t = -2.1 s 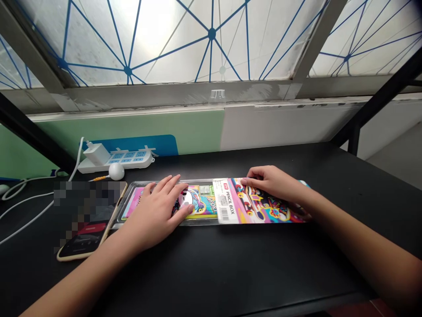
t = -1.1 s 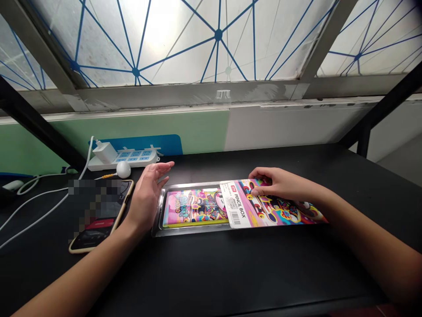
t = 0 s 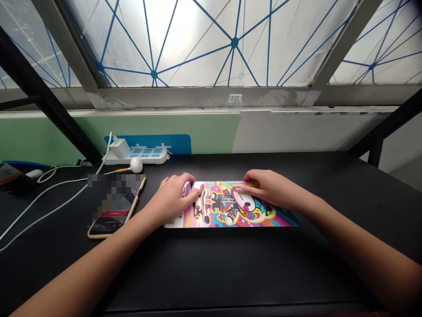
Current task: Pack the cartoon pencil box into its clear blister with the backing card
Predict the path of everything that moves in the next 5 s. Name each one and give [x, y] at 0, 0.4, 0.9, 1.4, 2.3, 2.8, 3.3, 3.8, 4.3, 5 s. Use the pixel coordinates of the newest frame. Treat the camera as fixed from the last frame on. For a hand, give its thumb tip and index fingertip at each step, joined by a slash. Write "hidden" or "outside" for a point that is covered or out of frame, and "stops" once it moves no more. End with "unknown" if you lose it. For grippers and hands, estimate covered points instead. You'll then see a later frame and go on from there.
cartoon pencil box: [223, 196] [225, 193] [215, 192] [216, 194] [217, 186] [214, 200] hidden hidden hidden [202, 188]
clear plastic blister: [223, 194] [225, 190] [216, 192] [217, 194] [217, 186] [216, 201] hidden hidden hidden [200, 189]
colorful backing card: [229, 204] [223, 195] [216, 208] [216, 211] [217, 172] [218, 189] [220, 191] [217, 190] [228, 191] [253, 189]
left hand: [201, 190]/[197, 185] [198, 184]/[190, 177] [209, 202]/[199, 190] [206, 205]/[201, 183] [199, 185]/[196, 156] [200, 198]/[199, 186] [208, 209]/[201, 171] [205, 212]/[197, 171] [200, 213]/[197, 171] [212, 208]/[205, 174]
right hand: [237, 189]/[245, 187] [238, 183]/[251, 177] [236, 207]/[228, 199] [234, 212]/[218, 197] [238, 192]/[244, 171] [232, 202]/[225, 188] [218, 222]/[213, 188] [221, 228]/[213, 189] [240, 230]/[228, 190] [204, 220]/[197, 187]

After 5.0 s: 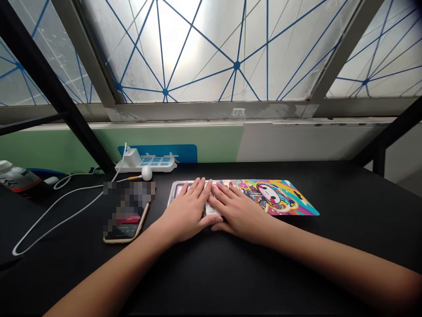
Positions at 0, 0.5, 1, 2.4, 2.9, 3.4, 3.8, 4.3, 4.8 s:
cartoon pencil box: [210, 195] [209, 193] [203, 188] [210, 190] [211, 190] [211, 191] [211, 191] [208, 190] [220, 233]
clear plastic blister: [208, 197] [212, 194] [205, 188] [213, 191] stops
colorful backing card: [258, 197] [266, 188] [303, 187] [224, 234] [221, 233] [232, 258] stops
left hand: [220, 215]/[212, 183] [216, 212]/[205, 183] [199, 193]/[196, 180] [206, 196]/[206, 185] [205, 196]/[205, 184] [205, 196]/[206, 183] [206, 195]/[205, 180] [194, 191]/[192, 175] [188, 254]/[193, 223]
right hand: [212, 228]/[204, 195] [238, 201]/[220, 189] [278, 186]/[257, 173] [185, 262]/[175, 242] [200, 223]/[202, 230] [226, 195]/[226, 182] [224, 197]/[227, 182] [232, 189]/[230, 179] [262, 248]/[248, 243]

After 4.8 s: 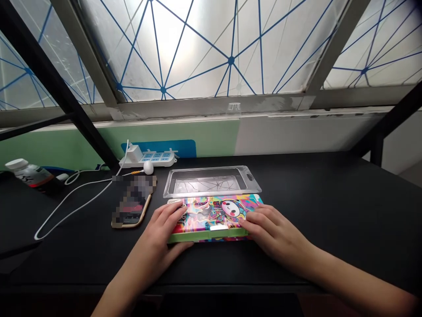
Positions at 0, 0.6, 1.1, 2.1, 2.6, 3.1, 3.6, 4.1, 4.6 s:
cartoon pencil box: [214, 217] [219, 218] [220, 219] [223, 221] [223, 219] [216, 219] [206, 219] [220, 221] [218, 215]
left hand: [186, 236]/[189, 209] [184, 236]/[179, 198] [184, 239]/[170, 194] [182, 226]/[182, 211] [186, 236]/[182, 206] [185, 241]/[174, 195] [173, 225]/[179, 203] [180, 234]/[175, 201] [176, 234]/[174, 201]
right hand: [251, 229]/[239, 225] [252, 237]/[242, 209] [257, 195]/[253, 197] [258, 208]/[251, 208] [255, 208]/[252, 202] [212, 210]/[217, 207] [213, 210]/[218, 204] [270, 271]/[249, 210] [258, 224]/[255, 195]

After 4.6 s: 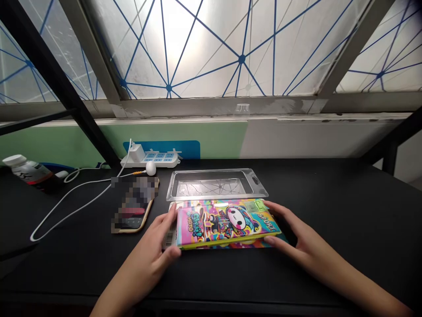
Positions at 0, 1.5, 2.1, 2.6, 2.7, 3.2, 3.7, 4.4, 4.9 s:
cartoon pencil box: [226, 224] [213, 184] [212, 182] [210, 185] [207, 187] [207, 194] [207, 193] [206, 193] [217, 205]
clear plastic blister: [217, 184] [216, 183] [215, 182] [213, 185] [210, 187] [210, 194] [211, 194] [210, 194] [220, 205]
colorful backing card: [231, 240] [217, 226] [233, 238] [250, 244] [269, 222] [271, 213] [288, 204] [288, 201] [272, 213]
left hand: [181, 245]/[179, 205] [198, 198]/[195, 178] [194, 197]/[193, 178] [190, 190]/[193, 181] [190, 190]/[191, 186] [198, 200]/[201, 184] [196, 202]/[201, 184] [196, 209]/[200, 184] [207, 225]/[216, 192]
right hand: [268, 235]/[264, 202] [239, 232]/[230, 214] [234, 219]/[238, 209] [249, 205]/[262, 207] [259, 193]/[278, 202] [254, 188]/[256, 192] [270, 184]/[272, 189] [272, 181]/[275, 185] [256, 188]/[258, 193]

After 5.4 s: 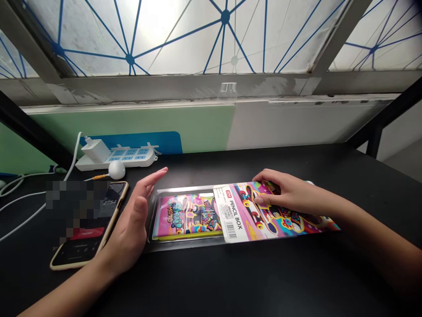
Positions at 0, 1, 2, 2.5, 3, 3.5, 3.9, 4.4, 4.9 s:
cartoon pencil box: [201, 215] hidden hidden [195, 197] [204, 201] [206, 202] [205, 207] [204, 206] hidden
clear plastic blister: [204, 217] hidden hidden [197, 195] [205, 202] [209, 202] [207, 206] [204, 207] hidden
colorful backing card: [274, 210] [211, 214] [214, 205] [198, 210] [207, 223] [211, 208] [205, 186] [204, 193] [205, 207]
left hand: [138, 194]/[164, 172] [146, 184]/[152, 172] [150, 178]/[149, 175] [123, 176]/[132, 200] [178, 223]/[177, 192] [175, 220]/[184, 188] [172, 212]/[167, 170] [170, 224]/[170, 205] [166, 227]/[179, 216]
right hand: [255, 199]/[252, 187] [196, 202]/[201, 181] [245, 186]/[253, 181] [251, 194]/[262, 197] [249, 221]/[229, 199] [240, 213]/[235, 175] [245, 218]/[240, 172] [245, 204]/[243, 195] [233, 219]/[227, 200]

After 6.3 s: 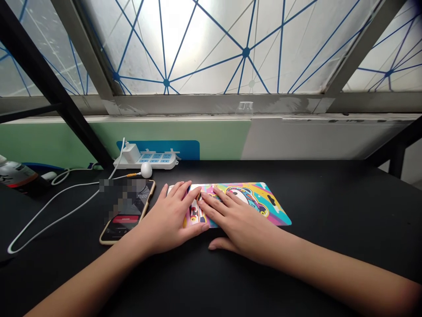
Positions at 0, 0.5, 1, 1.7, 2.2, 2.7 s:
cartoon pencil box: hidden hidden hidden [210, 206] [213, 201] [208, 193]
clear plastic blister: hidden hidden hidden [210, 208] [214, 203] [210, 194]
colorful backing card: [228, 205] [227, 205] [239, 205] [275, 206] [292, 205] [326, 232]
left hand: [207, 224]/[201, 190] [207, 225]/[199, 188] [207, 225]/[199, 188] [217, 233]/[214, 193] [206, 219]/[205, 192] [207, 204]/[201, 186]
right hand: [210, 247]/[199, 203] [210, 242]/[195, 204] [232, 243]/[215, 202] [229, 233]/[215, 200] [257, 215]/[236, 199] [293, 240]/[261, 222]

